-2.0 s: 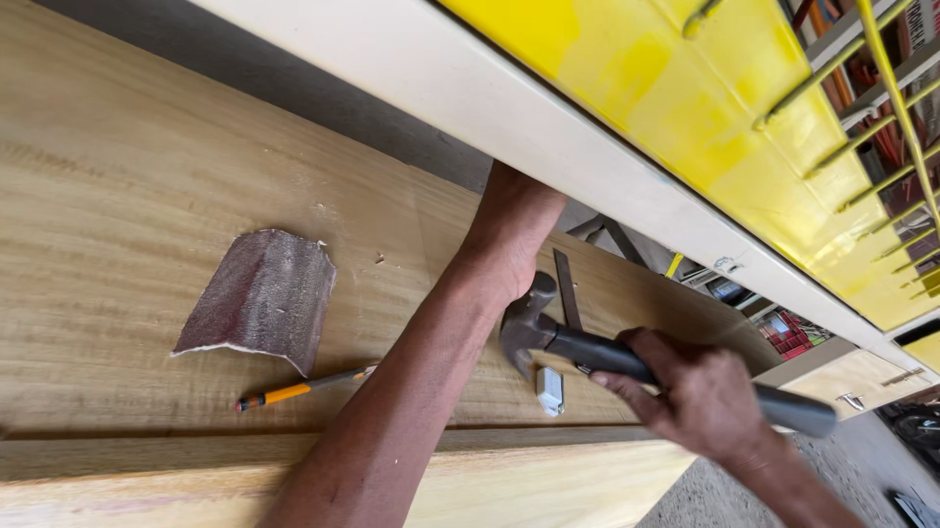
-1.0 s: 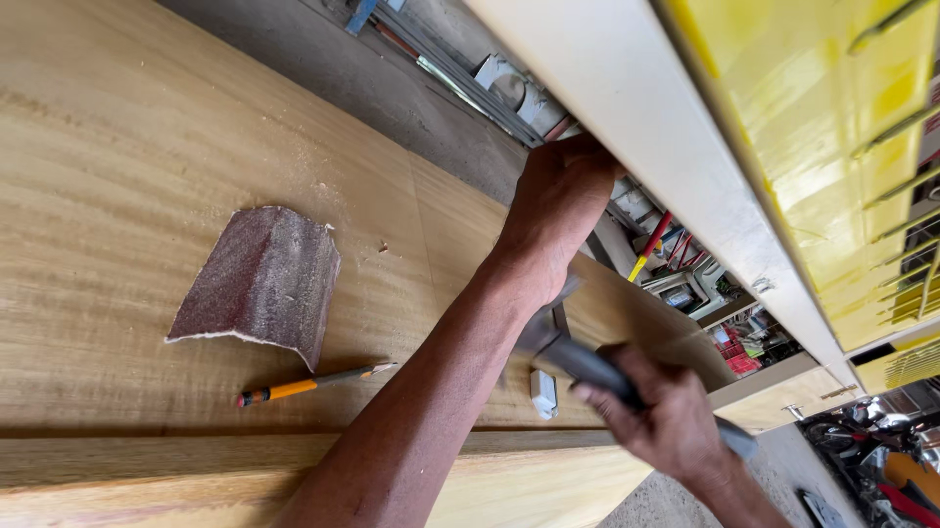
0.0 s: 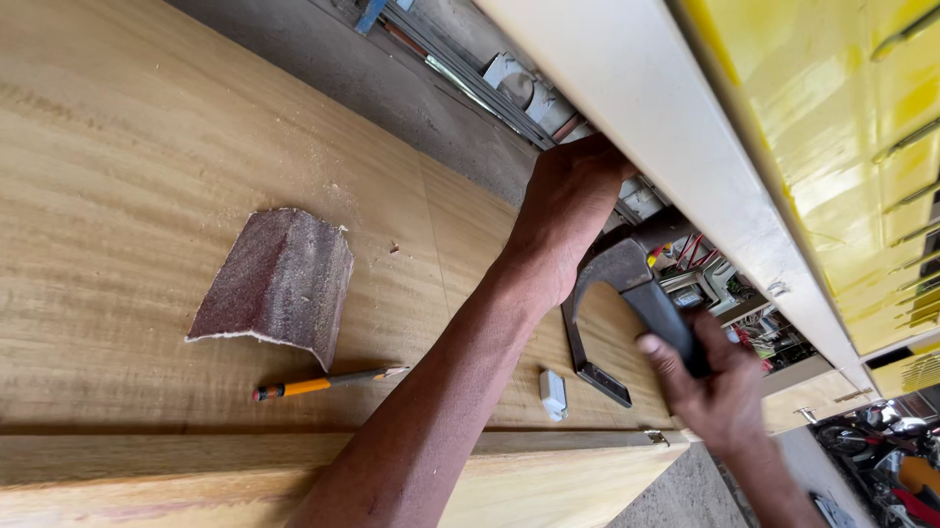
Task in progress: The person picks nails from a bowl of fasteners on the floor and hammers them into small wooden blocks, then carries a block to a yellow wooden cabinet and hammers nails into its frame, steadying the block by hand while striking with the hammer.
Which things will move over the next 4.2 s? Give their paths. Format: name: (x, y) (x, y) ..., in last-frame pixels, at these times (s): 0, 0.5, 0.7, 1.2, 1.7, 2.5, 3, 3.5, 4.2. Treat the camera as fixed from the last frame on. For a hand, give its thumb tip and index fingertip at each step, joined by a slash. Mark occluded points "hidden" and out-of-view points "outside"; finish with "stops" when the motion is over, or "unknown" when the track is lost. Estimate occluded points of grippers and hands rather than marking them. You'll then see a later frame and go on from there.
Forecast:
claw hammer with dark handle: (664, 320) (635, 421) (602, 411) (545, 397) (550, 432) (489, 417) (467, 403) (507, 409) (533, 415)
left hand: (640, 153)/(653, 153) (645, 220)/(654, 198) (656, 263)/(628, 222) (559, 228)/(562, 210) (553, 215)/(562, 189) (496, 199)/(491, 161) (474, 175)/(484, 172) (475, 165)/(495, 167) (525, 211)/(526, 192)
right hand: (647, 339)/(667, 335) (607, 420)/(633, 392) (586, 423)/(609, 394) (546, 409)/(559, 387) (532, 441)/(555, 414) (499, 430)/(511, 405) (495, 419)/(507, 399) (503, 423)/(525, 406) (544, 429)/(559, 406)

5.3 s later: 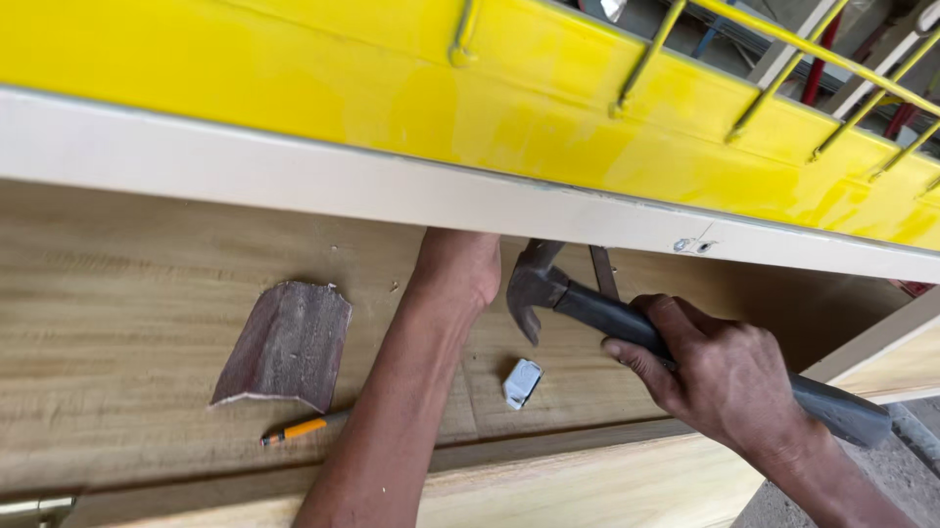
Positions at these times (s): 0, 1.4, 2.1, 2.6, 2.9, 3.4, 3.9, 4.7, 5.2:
claw hammer with dark handle: (646, 331) (643, 306) (660, 316) (666, 314) (661, 322) (684, 292) (663, 341) (631, 347) (622, 334)
left hand: (506, 187)/(494, 165) (510, 186)/(503, 177) (515, 188)/(514, 180) (518, 185)/(512, 176) (515, 183)/(517, 183) (512, 185)/(513, 176) (524, 185)/(521, 168) (545, 172)/(535, 172) (536, 162)/(527, 161)
right hand: (611, 351)/(649, 316) (604, 311)/(629, 252) (625, 334)/(646, 290) (644, 326)/(664, 277) (641, 335)/(668, 301) (633, 318)/(661, 275) (639, 351)/(665, 329) (673, 312)/(617, 331) (654, 295)/(601, 314)

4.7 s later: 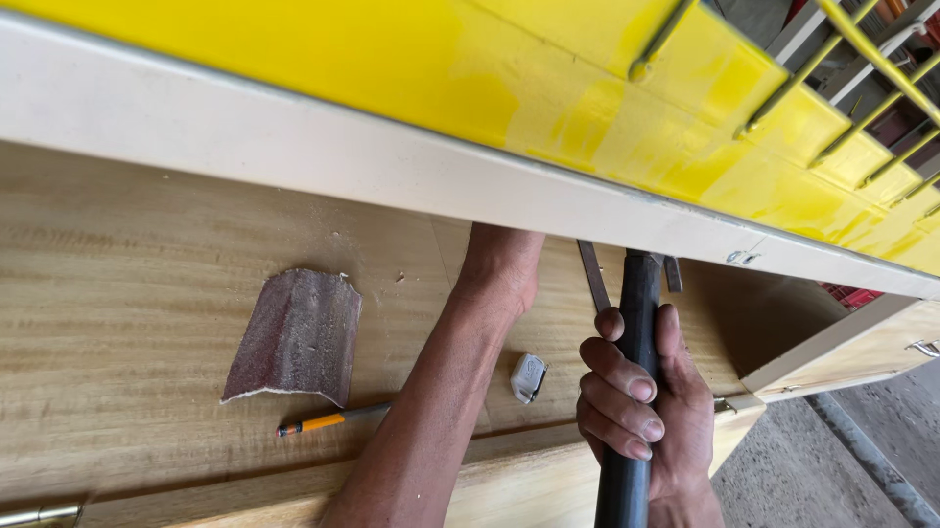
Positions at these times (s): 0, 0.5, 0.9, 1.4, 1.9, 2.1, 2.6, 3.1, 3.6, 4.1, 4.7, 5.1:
claw hammer with dark handle: (636, 345) (629, 332) (630, 367) (652, 331) (646, 324) (672, 298) (669, 318) (655, 313) (694, 286) (647, 319) (652, 301) (648, 324)
left hand: (554, 169)/(535, 168) (549, 159)/(529, 156) (550, 159)/(544, 152) (520, 170)/(513, 156) (517, 173)/(506, 168) (519, 178)/(508, 170) (518, 175)/(513, 165) (519, 171)/(511, 155) (524, 167)/(516, 152) (532, 165)/(526, 158) (532, 160)/(525, 154) (537, 165)/(517, 165)
right hand: (674, 313)/(625, 330) (659, 296)/(612, 313) (623, 392)/(628, 357) (627, 348)/(628, 300) (626, 335)/(623, 279) (636, 307)/(658, 266) (623, 324)/(640, 283) (630, 313)/(654, 268) (636, 315)/(654, 275) (621, 322)/(642, 272) (625, 307)/(648, 264) (628, 322)/(641, 276)

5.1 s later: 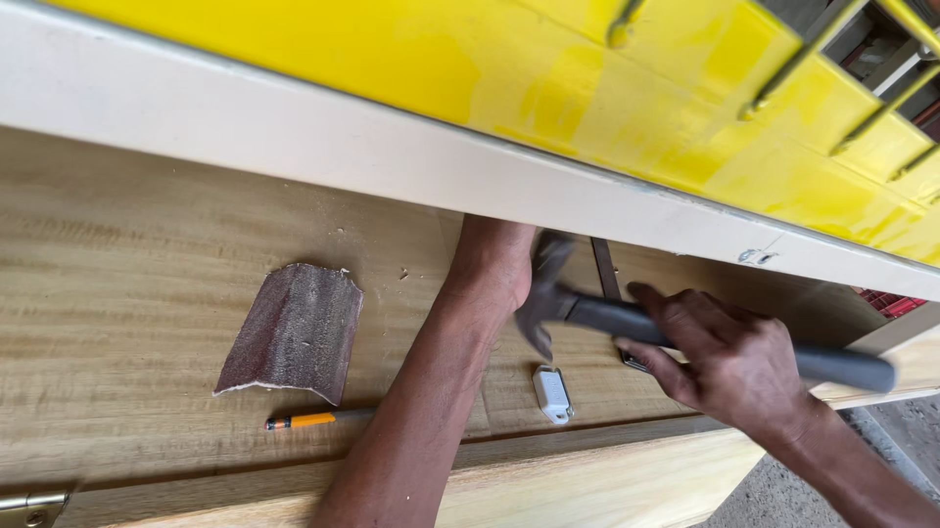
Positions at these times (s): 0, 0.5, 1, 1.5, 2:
claw hammer with dark handle: (664, 329) (693, 288) (646, 316) (657, 329) (695, 293)
right hand: (643, 325)/(657, 278) (636, 305)/(656, 260) (619, 318)/(639, 272) (616, 334)/(626, 287) (667, 302)/(691, 267)

